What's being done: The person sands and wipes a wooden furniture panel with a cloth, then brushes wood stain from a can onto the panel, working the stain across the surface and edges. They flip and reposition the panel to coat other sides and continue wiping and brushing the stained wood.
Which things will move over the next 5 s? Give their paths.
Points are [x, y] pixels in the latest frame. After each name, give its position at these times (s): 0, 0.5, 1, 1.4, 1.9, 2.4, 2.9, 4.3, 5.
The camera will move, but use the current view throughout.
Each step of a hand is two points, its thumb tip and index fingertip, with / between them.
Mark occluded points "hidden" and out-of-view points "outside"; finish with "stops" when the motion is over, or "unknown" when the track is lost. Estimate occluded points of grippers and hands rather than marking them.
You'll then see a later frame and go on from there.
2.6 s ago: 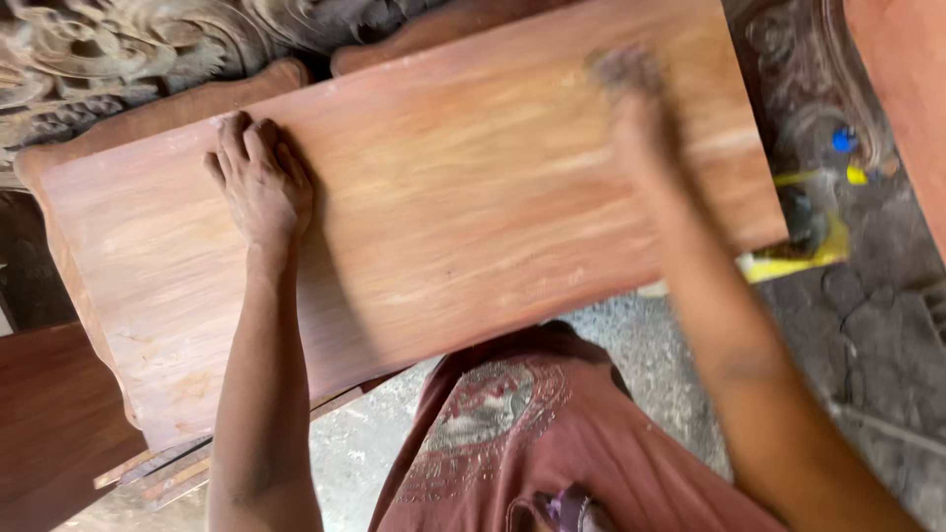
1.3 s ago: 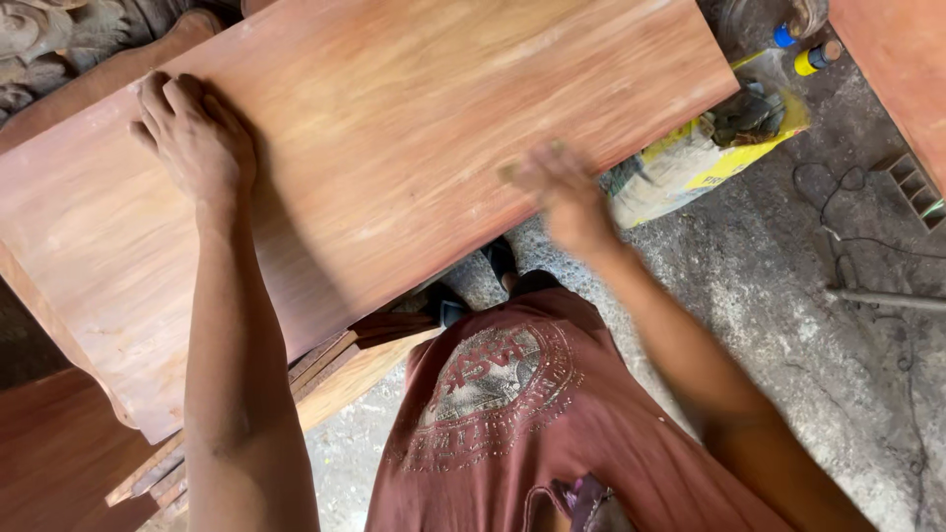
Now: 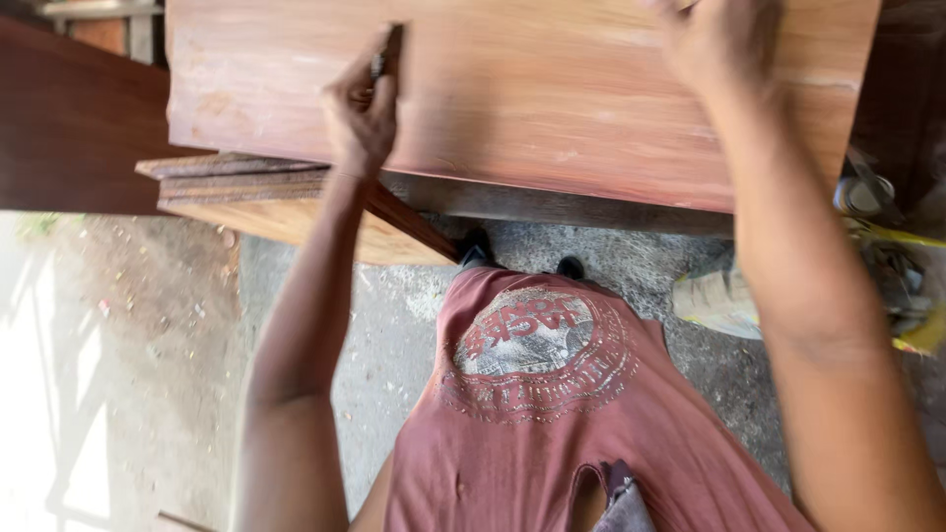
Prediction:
green-gray folded sandpaper: [387, 56] [474, 157] [454, 129] [648, 117] [550, 80] [501, 74] [561, 47] outside [488, 82]
purple sandpaper piece: hidden hidden [664, 31] [662, 34] [669, 32] [680, 23] [671, 15] [650, 50] hidden
left hand: [413, 72]/[417, 45] [499, 189]/[547, 158] [461, 147]/[490, 105] [586, 134]/[635, 98] [502, 99]/[526, 61] [447, 81]/[461, 49] [505, 48]/[521, 23] outside [459, 104]/[476, 66]

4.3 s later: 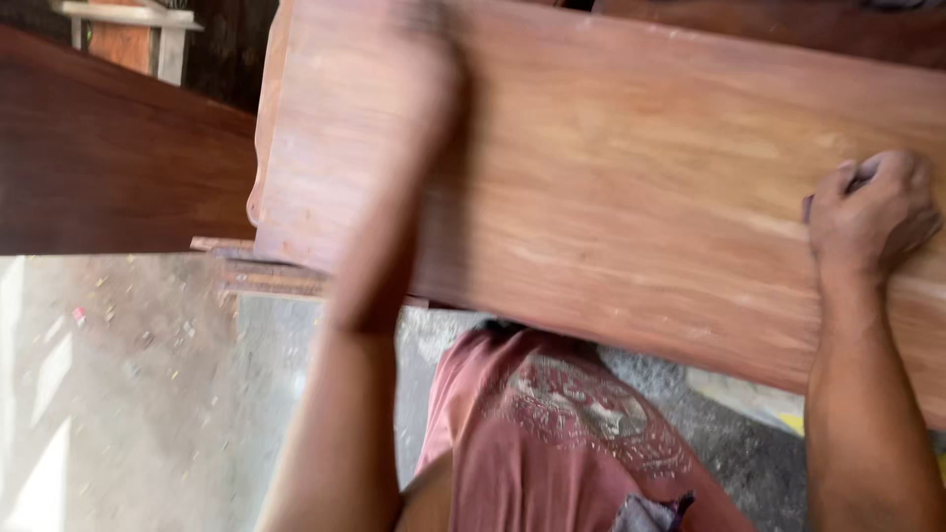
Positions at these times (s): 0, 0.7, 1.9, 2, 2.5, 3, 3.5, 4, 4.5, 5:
green-gray folded sandpaper: [426, 18] [638, 216] [271, 133] [385, 112] [679, 286] [781, 370] hidden hidden hidden hidden
purple sandpaper piece: [810, 208] hidden hidden [808, 182] [748, 230] [746, 239] hidden hidden hidden hidden
left hand: [475, 74]/[466, 39] [599, 230]/[624, 196] [360, 156]/[345, 129] [434, 164]/[424, 142] [660, 265]/[663, 275] [737, 333]/[774, 287] [570, 47]/[558, 31] [568, 53]/[558, 19] [590, 54]/[556, 29] [599, 58]/[564, 30]

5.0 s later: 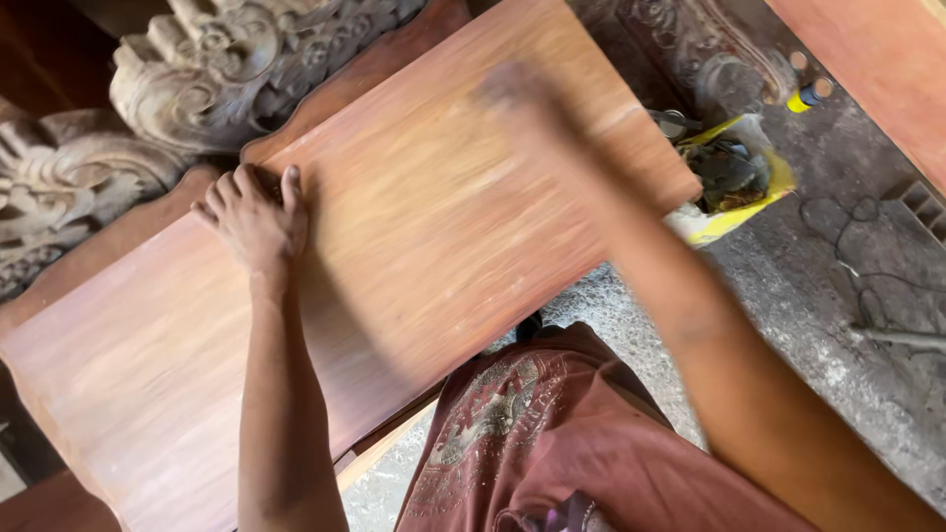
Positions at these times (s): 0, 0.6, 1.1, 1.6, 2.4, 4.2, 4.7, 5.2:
green-gray folded sandpaper: hidden hidden hidden [360, 283] [488, 277] [579, 179] stops
purple sandpaper piece: hidden hidden hidden hidden [476, 270] hidden [609, 171] [609, 171]
blue cloth: hidden hidden hidden hidden hidden [461, 507] [592, 226] hidden
left hand: [292, 170]/[253, 175] [293, 169]/[252, 172] [296, 170]/[249, 170] [294, 171]/[244, 163] [572, 256]/[564, 254] [360, 520]/[347, 506] outside outside/[335, 526]
right hand: [485, 110]/[476, 83] [465, 83]/[457, 57] [428, 95]/[416, 72] [406, 246]/[385, 235] [641, 304]/[626, 296] [502, 406]/[460, 390] [508, 201]/[482, 151] unknown

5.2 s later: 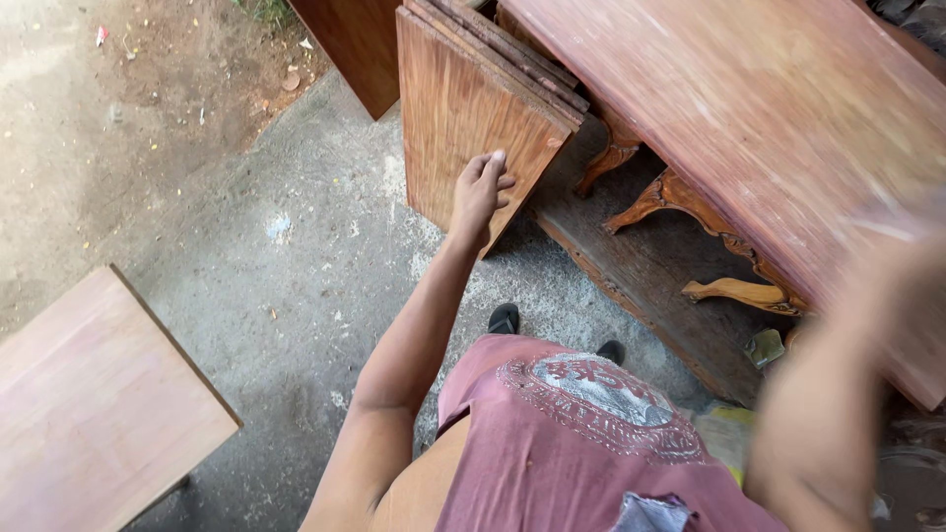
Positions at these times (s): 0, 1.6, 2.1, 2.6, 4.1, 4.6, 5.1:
yellow-handled paintbrush: [884, 369] [884, 369] [884, 369] [884, 369] [846, 369] hidden hidden
left hand: [487, 150]/[494, 152] [537, 111]/[536, 65] outside [890, 276]/[921, 233] [937, 302]/[942, 240] [921, 295]/[931, 236] [913, 292]/[935, 237]

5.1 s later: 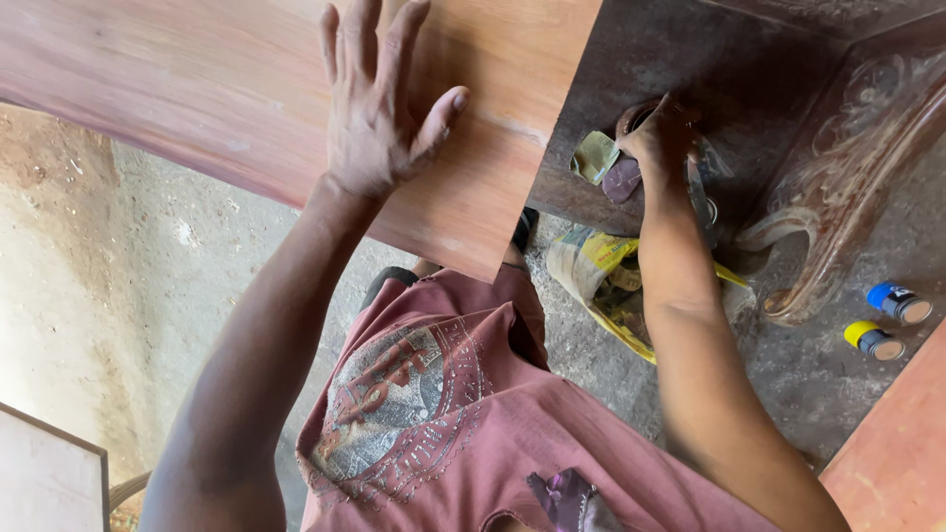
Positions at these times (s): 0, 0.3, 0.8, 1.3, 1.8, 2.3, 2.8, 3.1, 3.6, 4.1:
open can of wood stain: [645, 124] [664, 120] [683, 106] [76, 37] outside outside outside outside outside outside
yellow-handled paintbrush: hidden hidden [771, 146] [139, 70] outside outside outside outside outside outside
left hand: [465, 90]/[418, 1] [472, 82]/outside [580, 209]/[548, 57] [284, 119]/outside [150, 55]/outside [124, 33]/outside [121, 25]/outside [124, 34]/outside [137, 43]/outside [58, 45]/outside
right hand: [612, 140]/[672, 80] [641, 138]/[717, 70] [703, 186]/outside [183, 144]/outside outside outside outside outside outside outside

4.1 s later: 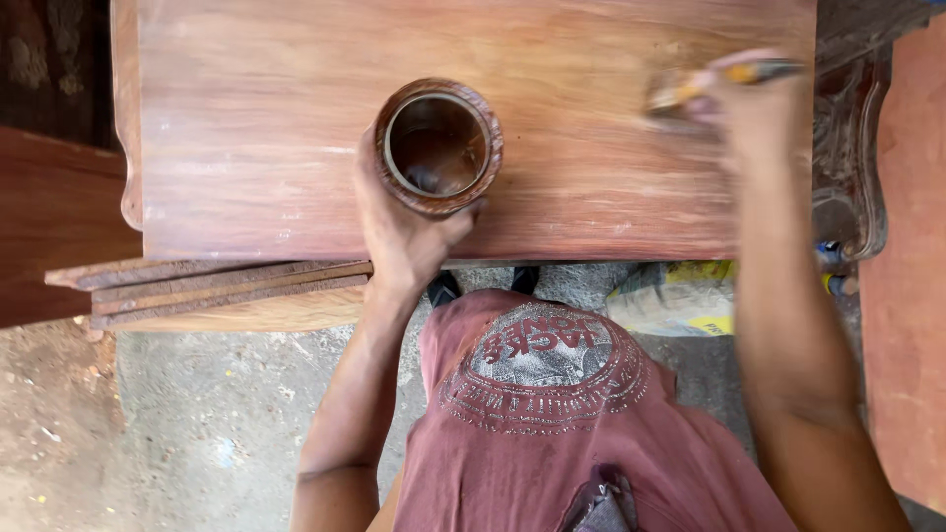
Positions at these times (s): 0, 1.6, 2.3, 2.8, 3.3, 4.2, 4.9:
open can of wood stain: [438, 146] [366, 147] [390, 134] [401, 128] [424, 124] [439, 128] [423, 130]
yellow-handled paintbrush: [717, 83] [697, 16] hidden hidden hidden [689, 126] [724, 63]
left hand: [475, 201]/[375, 123] [426, 193]/[300, 131] [445, 191]/[331, 111] [455, 184]/[342, 106] [474, 185]/[364, 98] [483, 195]/[388, 99] [467, 190]/[368, 103]
right hand: [703, 66]/[711, 59] [693, 0]/[691, 8] unknown

